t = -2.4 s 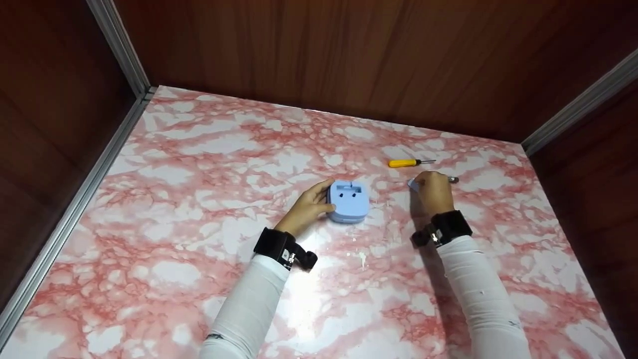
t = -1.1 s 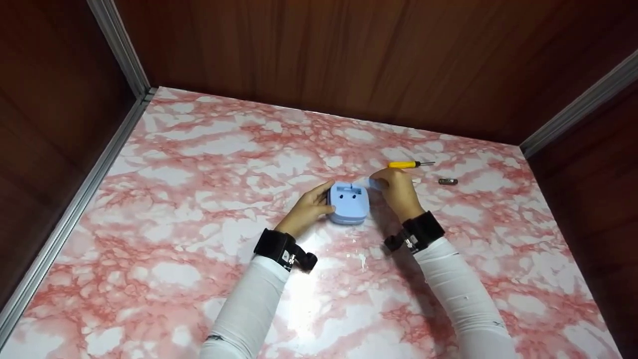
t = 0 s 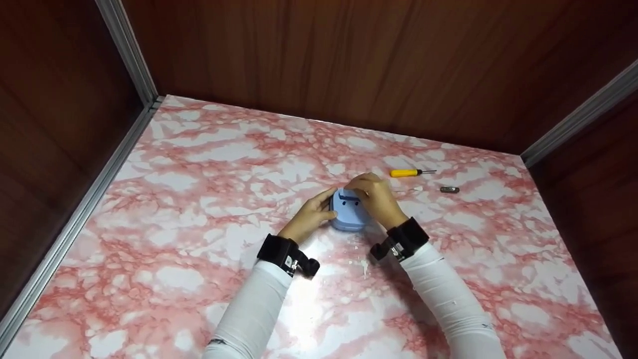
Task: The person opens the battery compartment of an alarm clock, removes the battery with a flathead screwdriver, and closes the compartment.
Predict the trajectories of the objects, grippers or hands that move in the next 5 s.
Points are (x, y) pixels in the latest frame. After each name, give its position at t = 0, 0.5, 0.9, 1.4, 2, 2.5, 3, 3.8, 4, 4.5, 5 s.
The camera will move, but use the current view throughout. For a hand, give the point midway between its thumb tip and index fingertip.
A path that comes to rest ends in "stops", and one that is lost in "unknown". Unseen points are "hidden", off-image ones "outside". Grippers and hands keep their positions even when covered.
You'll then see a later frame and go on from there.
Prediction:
right hand: (355, 185) (353, 190) (353, 190) (353, 190) (351, 192) (354, 195) (356, 194) (363, 189) (364, 189) (363, 207) (364, 206)

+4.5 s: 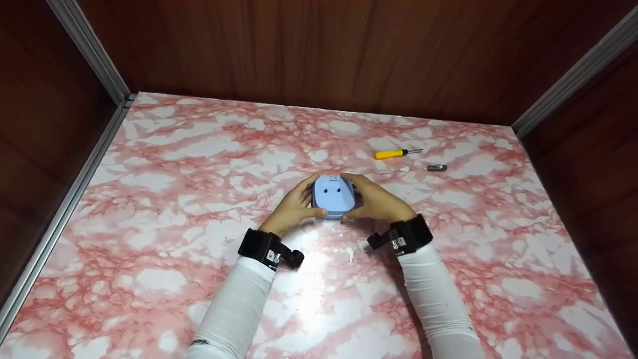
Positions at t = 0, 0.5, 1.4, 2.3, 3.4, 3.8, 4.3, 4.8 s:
light blue alarm clock: (333, 196) (333, 196) (334, 190) (332, 187) (333, 181) stops
left hand: (327, 190) (327, 187) (320, 175) stops
right hand: (346, 193) (347, 192) (347, 191) (348, 173) (357, 170) stops

